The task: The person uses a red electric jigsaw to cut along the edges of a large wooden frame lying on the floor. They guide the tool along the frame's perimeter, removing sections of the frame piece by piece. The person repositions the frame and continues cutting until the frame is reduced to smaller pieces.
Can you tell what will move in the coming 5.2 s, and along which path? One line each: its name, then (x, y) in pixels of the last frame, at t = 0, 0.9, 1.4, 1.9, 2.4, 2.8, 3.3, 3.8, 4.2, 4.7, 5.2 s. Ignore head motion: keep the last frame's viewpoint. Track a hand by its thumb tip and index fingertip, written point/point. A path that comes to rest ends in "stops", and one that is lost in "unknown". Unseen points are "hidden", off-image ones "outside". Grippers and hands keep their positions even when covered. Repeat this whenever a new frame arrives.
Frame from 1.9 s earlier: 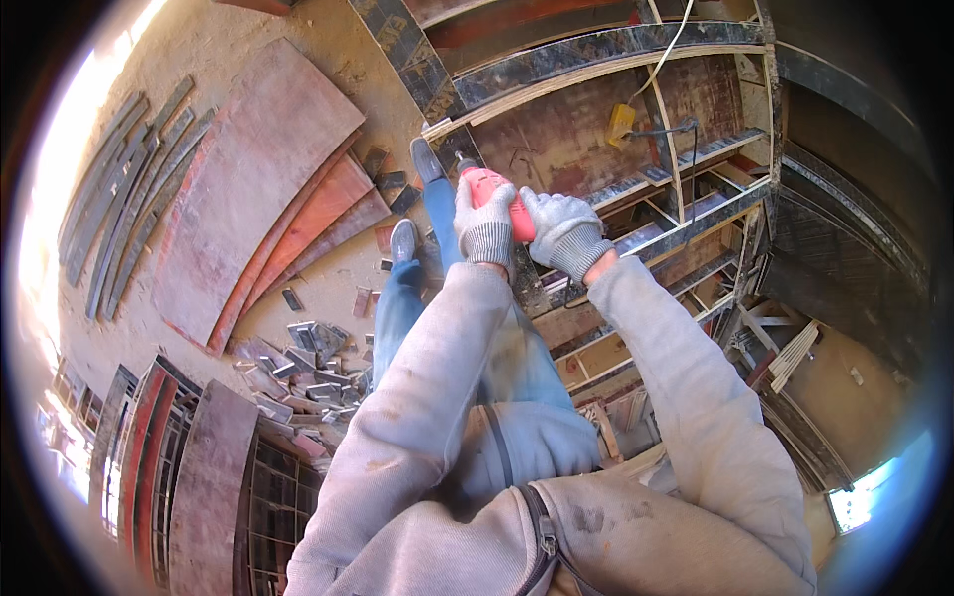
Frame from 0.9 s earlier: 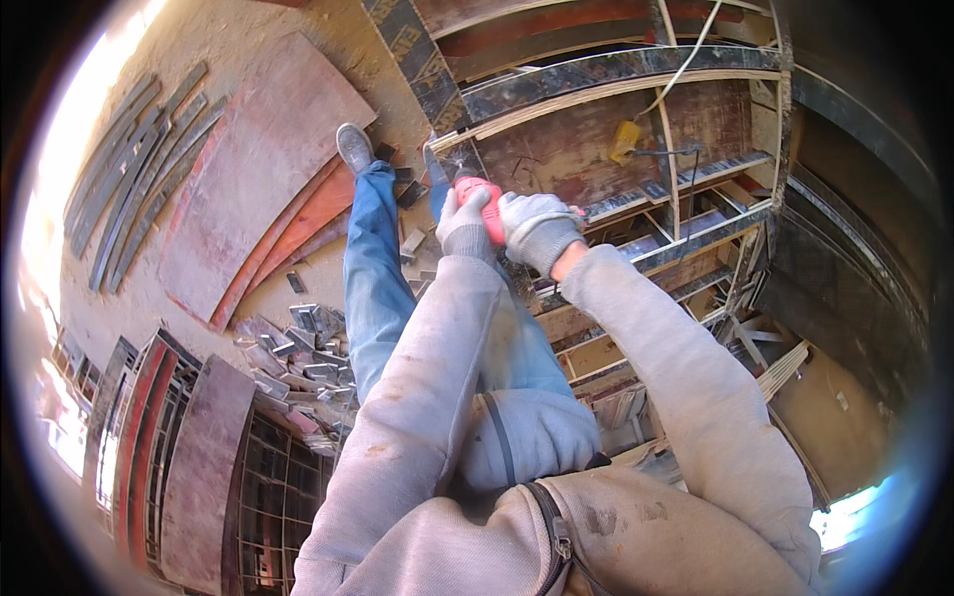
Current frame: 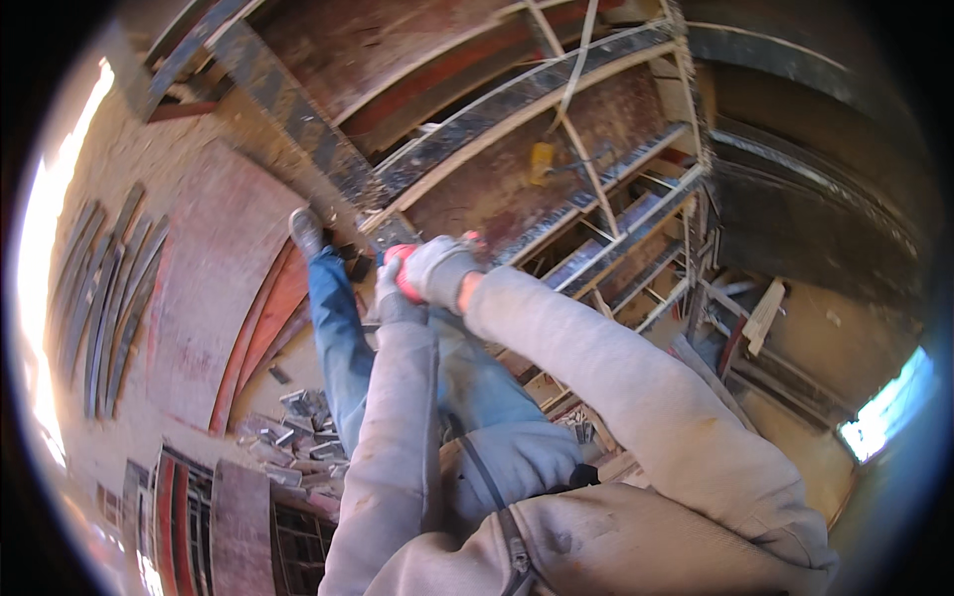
red electric drill: (402, 267) (436, 262) (404, 227) (391, 228) (390, 226) (393, 219) (387, 217) (382, 228) (379, 218) (367, 220) (388, 225)
left hand: (390, 257)/(407, 247) (435, 255)/(407, 255) (396, 213)/(377, 217) (383, 212)/(366, 218) (382, 211)/(367, 218) (385, 204)/(368, 216) (375, 206)/(374, 208) (369, 222)/(377, 214) (367, 201)/(377, 196) (359, 198)/(377, 190) (383, 206)/(377, 204)
right hand: (413, 282)/(419, 276) (480, 278)/(462, 247) (440, 243)/(434, 223) (416, 253)/(418, 231) (414, 242)/(415, 227) (421, 230)/(418, 216) (402, 223)/(407, 219) (381, 236)/(393, 231) (395, 226)/(399, 215) (378, 228)/(378, 213) (414, 241)/(415, 216)

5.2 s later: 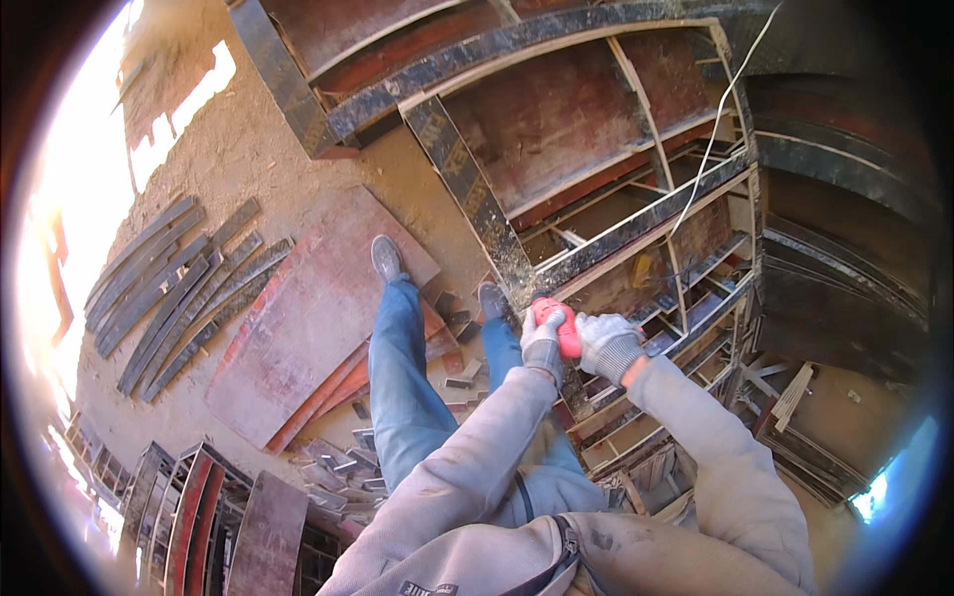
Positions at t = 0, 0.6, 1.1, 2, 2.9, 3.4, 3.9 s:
red electric drill: (559, 323) (468, 149) (467, 138) (449, 134) (438, 133) (436, 141) (333, 155)
left hand: (557, 308)/(540, 300) (472, 134)/(437, 143) (467, 124)/(436, 141) (440, 118)/(429, 140) (431, 137)/(438, 143) (431, 132)/(410, 156) (329, 144)/(319, 165)
right hand: (585, 342)/(584, 323) (503, 169)/(501, 147) (504, 150)/(501, 131) (474, 133)/(475, 125) (452, 128)/(454, 128) (467, 142)/(464, 123) (358, 155)/(357, 137)

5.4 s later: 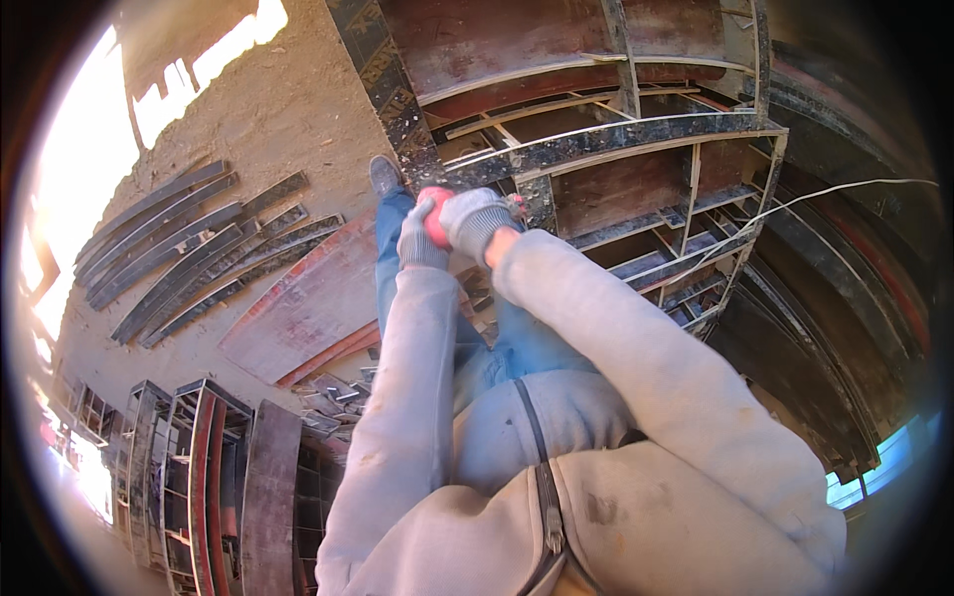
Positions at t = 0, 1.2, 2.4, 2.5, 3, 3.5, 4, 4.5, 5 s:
red electric drill: (437, 213) (362, 0) outside outside (346, 8) (333, 3) outside outside outside
left hand: (429, 197)/(436, 196) outside/(338, 1) outside/(329, 11) outside/(324, 15) (343, 11)/(327, 32) outside/(318, 25) outside outside outside
right hand: (447, 221)/(449, 218) (392, 17)/(400, 3) outside outside outside outside outside outside outside

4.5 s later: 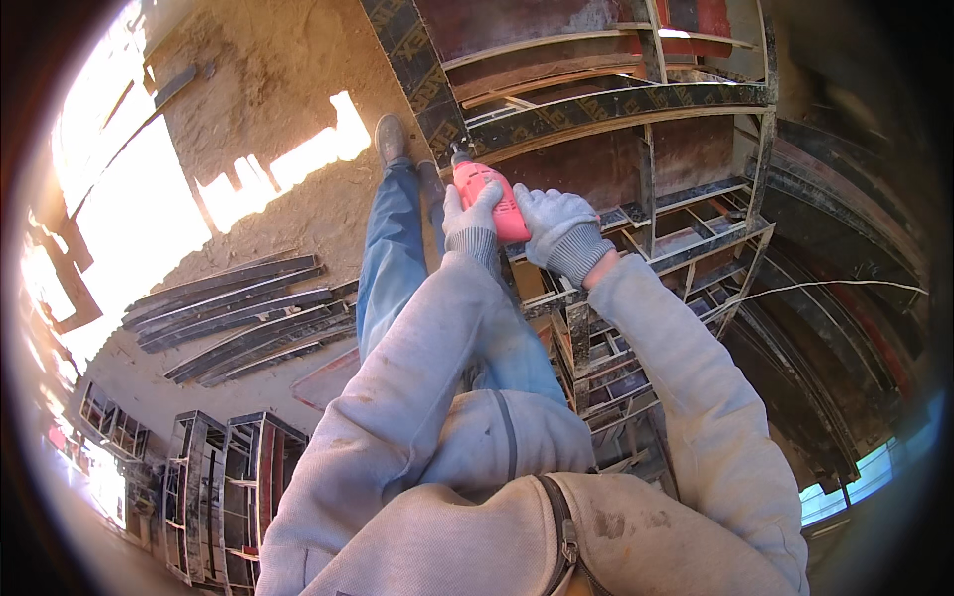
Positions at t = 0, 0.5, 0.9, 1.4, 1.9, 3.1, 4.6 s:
red electric drill: (492, 198) (484, 185) (479, 186) (468, 185) (462, 174) outside outside
left hand: (491, 188)/(452, 186) (484, 169)/(444, 173) (480, 166)/(446, 171) (456, 172)/(439, 174) (448, 152)/(458, 153) outside outside
right hand: (532, 230)/(529, 201) (512, 220)/(519, 198) (510, 210)/(513, 194) (492, 199)/(496, 192) (481, 193)/(487, 189) outside outside

